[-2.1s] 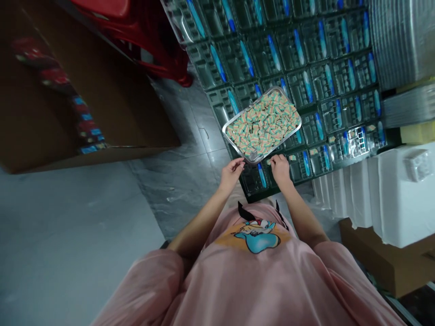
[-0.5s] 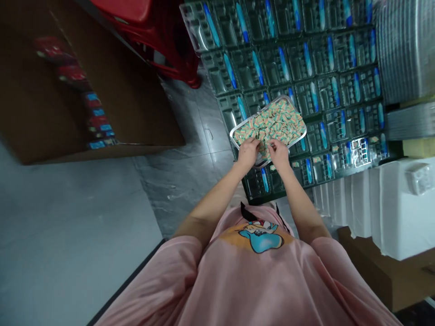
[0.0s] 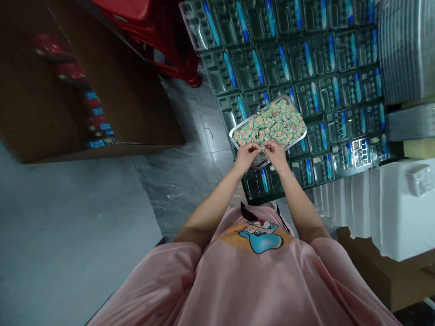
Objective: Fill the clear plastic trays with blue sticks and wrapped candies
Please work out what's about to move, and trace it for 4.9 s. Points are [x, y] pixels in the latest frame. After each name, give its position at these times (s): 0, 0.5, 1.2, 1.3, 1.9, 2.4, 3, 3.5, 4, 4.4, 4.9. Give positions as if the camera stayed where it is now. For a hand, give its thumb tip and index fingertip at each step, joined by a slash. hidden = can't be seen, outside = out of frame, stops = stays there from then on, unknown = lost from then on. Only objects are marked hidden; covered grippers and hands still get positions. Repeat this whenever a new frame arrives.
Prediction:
tan and green wrapped candy: hidden hidden hidden hidden hidden [252, 187] [251, 172] [250, 172] [248, 172] stops
left hand: [262, 150]/[260, 150] [257, 149]/[252, 148] [253, 152]/[250, 150] [252, 153]/[249, 151] [246, 155]/[242, 153] [252, 189]/[250, 185] [249, 174]/[253, 173] [249, 175]/[251, 176] [268, 152]/[269, 150] [286, 121]/[290, 114] [290, 119]/[293, 120]
right hand: [263, 148]/[261, 146] [266, 143]/[265, 139] [255, 152]/[252, 151] [256, 152]/[252, 152] [265, 142]/[262, 141] [254, 188]/[252, 187] [255, 177]/[250, 173] [276, 166]/[272, 162] [292, 119]/[288, 116] [295, 120]/[289, 116] [296, 114]/[291, 115]

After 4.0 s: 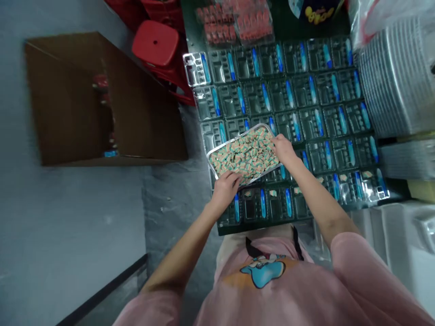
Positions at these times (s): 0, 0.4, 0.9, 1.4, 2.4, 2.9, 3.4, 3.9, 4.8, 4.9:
tan and green wrapped candy: hidden hidden hidden hidden hidden hidden [275, 142] [318, 133] [362, 135] [361, 135]
left hand: [239, 179]/[242, 177] [264, 149]/[269, 142] [267, 148]/[271, 148] [264, 145]/[265, 141] [252, 147]/[251, 145] [255, 148]/[252, 144] [272, 148]/[269, 143] [304, 143]/[299, 140] [328, 146]/[322, 145] [326, 146]/[321, 144]
right hand: [272, 147]/[269, 144] [274, 148]/[268, 144] [275, 143]/[272, 144] [274, 141]/[272, 143] [270, 144]/[268, 143] [267, 146]/[265, 145] [276, 148]/[276, 146] [306, 141]/[302, 141] [358, 135]/[358, 137] [359, 136]/[356, 137]

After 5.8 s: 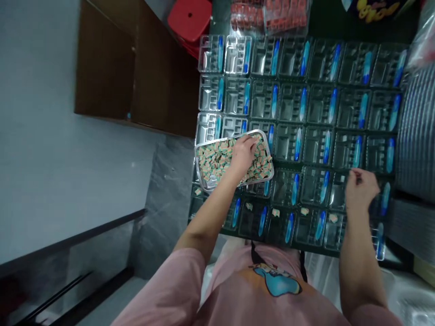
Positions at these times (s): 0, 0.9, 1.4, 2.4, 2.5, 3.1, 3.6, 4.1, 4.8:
tan and green wrapped candy: hidden hidden hidden hidden hidden hidden [269, 177] [347, 183] [338, 176]
left hand: [255, 146]/[259, 142] [247, 146]/[253, 143] [240, 158]/[238, 152] [237, 172]/[238, 167] [237, 171]/[238, 167] [238, 175]/[240, 167] [268, 180]/[265, 175] [294, 186]/[292, 179] [300, 181]/[297, 173]
right hand: [351, 173]/[349, 171] [262, 145]/[261, 149] [241, 156]/[248, 153] [240, 170]/[242, 168] [251, 166]/[253, 163] [252, 165]/[253, 164] [267, 181]/[268, 176] [346, 183]/[347, 180] [340, 175]/[338, 175]

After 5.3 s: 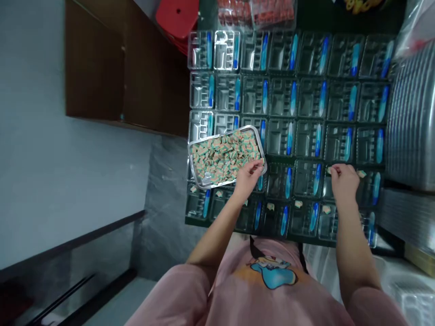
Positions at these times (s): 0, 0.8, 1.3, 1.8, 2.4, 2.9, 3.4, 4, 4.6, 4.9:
tan and green wrapped candy: hidden hidden hidden hidden hidden hidden [241, 173] [305, 166] [302, 165] [301, 166]
left hand: [262, 168]/[263, 163] [247, 165]/[251, 165] [240, 165]/[244, 162] [241, 165]/[244, 159] [229, 164]/[231, 157] [231, 169]/[232, 158] [246, 176]/[247, 166] [261, 174]/[262, 167] [253, 171]/[253, 164] [239, 166]/[241, 160]
right hand: [331, 168]/[329, 169] [262, 158]/[261, 159] [255, 159]/[253, 159] [244, 163]/[247, 160] [251, 163]/[250, 159] [243, 164]/[245, 162] [247, 176]/[248, 173] [306, 166]/[305, 165] stops

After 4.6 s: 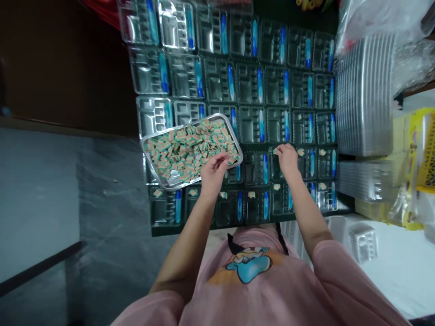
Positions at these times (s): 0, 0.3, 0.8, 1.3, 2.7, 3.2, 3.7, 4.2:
left hand: [229, 161]/[227, 155] [212, 158]/[214, 152] [205, 159]/[206, 152] [197, 155]/[201, 149] [206, 156]/[211, 151] [201, 159]/[205, 153] [199, 164]/[203, 154] [202, 169]/[203, 154]
right hand: [279, 151]/[276, 152] [278, 151]/[276, 153] [280, 151]/[279, 150] [283, 151]/[280, 151] [214, 154]/[212, 150] [207, 161]/[206, 155] [204, 163]/[205, 157] [202, 164]/[206, 158]

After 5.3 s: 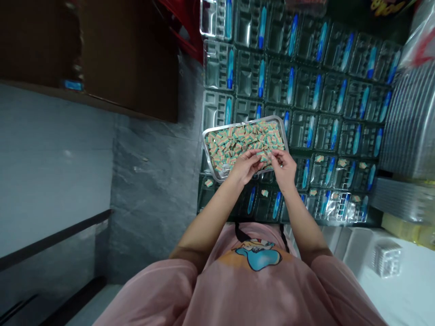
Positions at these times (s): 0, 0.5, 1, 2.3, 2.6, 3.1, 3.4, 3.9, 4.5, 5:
tan and green wrapped candy: hidden hidden [266, 156] [263, 156] [265, 157] [291, 165] [307, 164] [294, 160] [294, 159] hidden
left hand: [263, 155]/[259, 152] [266, 153]/[259, 149] [268, 161]/[266, 153] [263, 156]/[262, 151] [266, 156]/[264, 152] [289, 168]/[286, 167] [283, 164]/[279, 163] [273, 161]/[271, 158] [270, 158]/[268, 156] [269, 161]/[267, 158]
right hand: [271, 156]/[270, 153] [273, 156]/[270, 153] [272, 156]/[268, 153] [264, 160]/[265, 151] [264, 159]/[265, 150] [295, 169]/[292, 165] [308, 164]/[306, 162] [294, 160]/[292, 159] [296, 157]/[295, 160] [282, 158]/[280, 155]

